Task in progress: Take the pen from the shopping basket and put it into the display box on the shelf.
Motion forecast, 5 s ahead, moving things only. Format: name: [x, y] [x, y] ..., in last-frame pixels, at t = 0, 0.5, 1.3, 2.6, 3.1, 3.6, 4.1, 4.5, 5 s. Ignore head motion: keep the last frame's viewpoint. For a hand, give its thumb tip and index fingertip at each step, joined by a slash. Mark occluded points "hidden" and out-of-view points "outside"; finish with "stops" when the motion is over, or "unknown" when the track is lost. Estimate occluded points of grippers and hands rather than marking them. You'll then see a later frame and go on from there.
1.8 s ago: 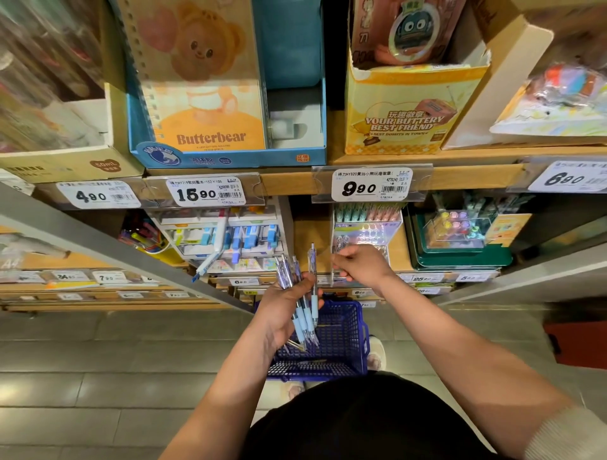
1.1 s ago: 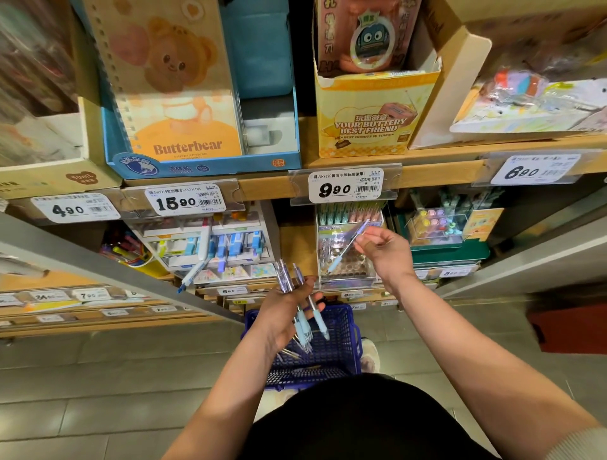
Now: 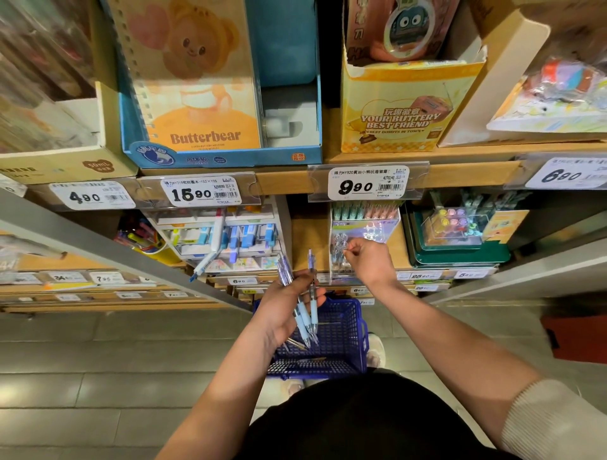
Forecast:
bunch of light blue pens: [296, 304] [307, 304] [304, 310] [308, 311] [311, 309] hidden hidden hidden hidden
light blue pen: [313, 290] [325, 293] [347, 252] hidden hidden hidden hidden hidden hidden
light blue pen: hidden hidden hidden [318, 290] [339, 275] [353, 251] [343, 253] hidden hidden
left hand: [310, 280]/[316, 278] [324, 281]/[328, 282] [312, 281]/[314, 286] [320, 280]/[324, 283] [324, 280]/[329, 282] [322, 284]/[319, 281] [314, 281]/[317, 281] [316, 292]/[318, 285] [325, 292]/[330, 289]
right hand: [346, 253]/[346, 256] [329, 269]/[326, 262] [356, 246]/[356, 242] [330, 260]/[329, 268] [347, 257]/[348, 252] [360, 249]/[362, 242] [349, 252]/[350, 247] [349, 259]/[349, 262] [328, 270]/[330, 275]

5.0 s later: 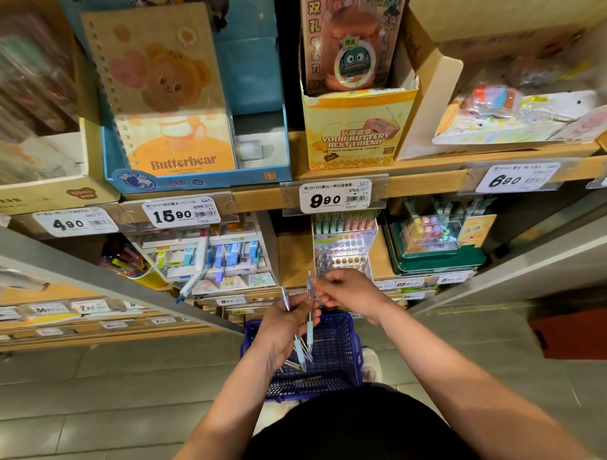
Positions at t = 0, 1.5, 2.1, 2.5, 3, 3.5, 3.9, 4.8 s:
light blue pen: [309, 313] [325, 272] [325, 277] hidden hidden hidden hidden hidden
light blue pen: [294, 332] [294, 318] [302, 308] [317, 305] [344, 266] [333, 278] [328, 281] hidden
left hand: [311, 304]/[315, 301] [292, 297]/[297, 291] [301, 302]/[304, 293] [318, 297]/[320, 293] [298, 290]/[307, 291] [292, 290]/[302, 289] [288, 295]/[296, 292] [260, 379]/[259, 369]
right hand: [312, 281]/[314, 287] [329, 271]/[329, 268] [331, 281]/[331, 281] [321, 289]/[321, 283] [349, 261]/[351, 261] [333, 280]/[334, 281] [334, 283]/[336, 281] [302, 369]/[304, 360]

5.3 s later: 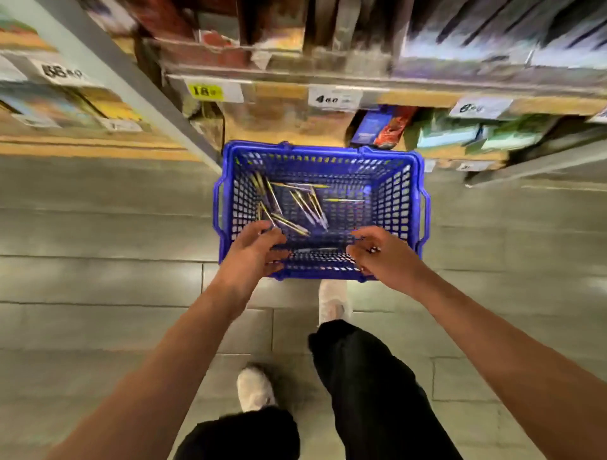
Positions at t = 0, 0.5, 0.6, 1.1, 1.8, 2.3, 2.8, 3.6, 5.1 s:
yellow and lavender pen: hidden [319, 208] [319, 208] [315, 208] [272, 220] [272, 220] hidden hidden hidden
yellow and lavender pen: hidden hidden hidden hidden [314, 213] [310, 210] [268, 218] hidden hidden
yellow and lavender pen: hidden hidden hidden hidden hidden hidden hidden [306, 207] [276, 214]
left hand: [276, 233]/[276, 226] [278, 224]/[280, 223] [275, 217]/[278, 216] [280, 214]/[285, 214] [273, 207]/[276, 208] [273, 208]/[276, 208] [266, 206]/[272, 208] [269, 210]/[275, 211] [264, 209]/[267, 209]
right hand: [346, 249]/[350, 237] [331, 213]/[335, 215] [328, 209]/[334, 209] [312, 206]/[315, 211] [317, 218]/[323, 217] [308, 214]/[311, 217] [279, 216]/[280, 217] [314, 218]/[318, 216] [278, 221]/[277, 219]

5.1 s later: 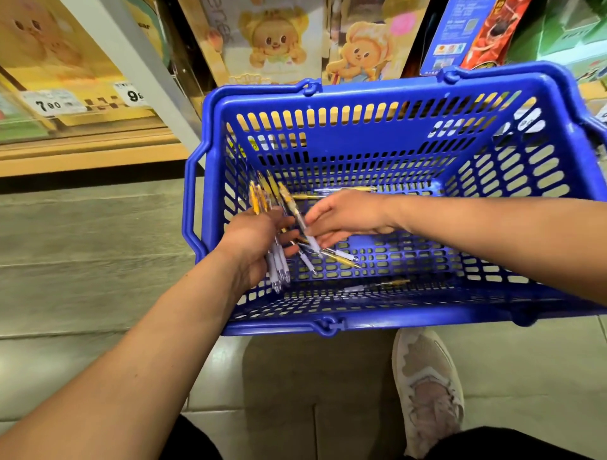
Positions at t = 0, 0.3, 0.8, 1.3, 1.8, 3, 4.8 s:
bunch of yellow and lavender pens: [268, 242] [276, 234] [267, 234] [276, 231] [277, 226] [278, 221] [261, 208]
yellow and lavender pen: [301, 221] [286, 230] hidden hidden hidden hidden hidden
yellow and lavender pen: [334, 251] [334, 251] [323, 246] [335, 240] [286, 222] hidden hidden
yellow and lavender pen: [303, 256] [303, 256] [303, 256] [303, 256] hidden [310, 217] hidden
left hand: [279, 209]/[285, 212] [281, 204]/[291, 206] [283, 199]/[280, 208] [286, 204]/[290, 205] [280, 203]/[291, 207] [285, 195]/[290, 199] [279, 177]/[276, 183]
right hand: [305, 233]/[303, 231] [296, 238]/[288, 238] [347, 248]/[348, 250] [343, 239]/[340, 237] [293, 228]/[283, 217] [318, 240]/[316, 235] [284, 236]/[286, 241]

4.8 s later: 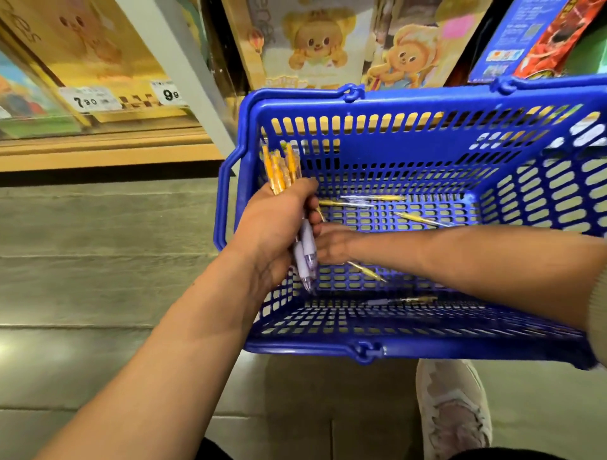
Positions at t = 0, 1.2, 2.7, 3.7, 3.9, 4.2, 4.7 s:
bunch of yellow and lavender pens: [293, 216] [306, 223] [302, 225] [298, 212] [288, 199] [288, 188] [281, 186]
yellow and lavender pen: [401, 301] [401, 301] [365, 209] hidden hidden hidden hidden
bunch of thin yellow clear pens: hidden hidden hidden [317, 280] [317, 280] [317, 280] [309, 269]
left hand: [314, 185]/[310, 191] [322, 202]/[331, 209] [326, 206]/[332, 207] [325, 194]/[323, 197] [314, 183]/[310, 186] [314, 168]/[308, 169] [303, 162]/[299, 164]
right hand: [309, 243]/[310, 248] [350, 226]/[346, 234] [372, 206]/[362, 200] [347, 164]/[341, 169] [387, 186]/[384, 192] [383, 235]/[381, 233] [298, 267]/[306, 271]

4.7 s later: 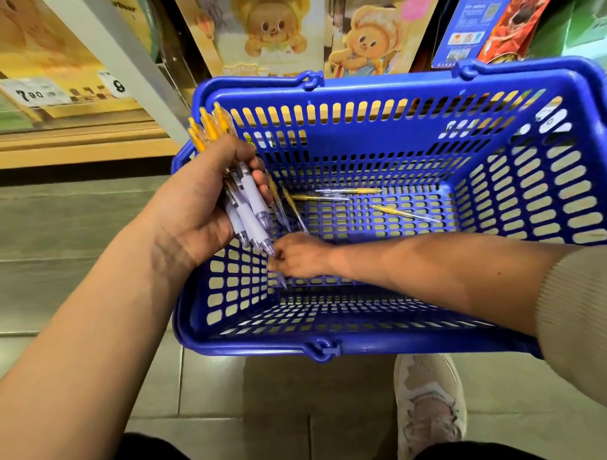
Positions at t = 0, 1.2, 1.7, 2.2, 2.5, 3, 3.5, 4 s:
bunch of yellow and lavender pens: [234, 180] [236, 191] [249, 199] [271, 218] [300, 209] [402, 279] hidden hidden
bunch of thin yellow clear pens: [276, 266] [365, 233] [368, 232] [368, 232] [368, 232] [368, 232] [368, 232] hidden
left hand: [258, 154]/[251, 156] [263, 166]/[256, 169] [278, 175]/[277, 181] [297, 198]/[300, 196] [331, 193]/[334, 193] [438, 232]/[441, 243] unknown
right hand: [272, 264]/[280, 267] [359, 245]/[370, 239] [402, 227]/[397, 225] [414, 172]/[408, 181] [342, 172]/[338, 183] [417, 207]/[414, 229] unknown

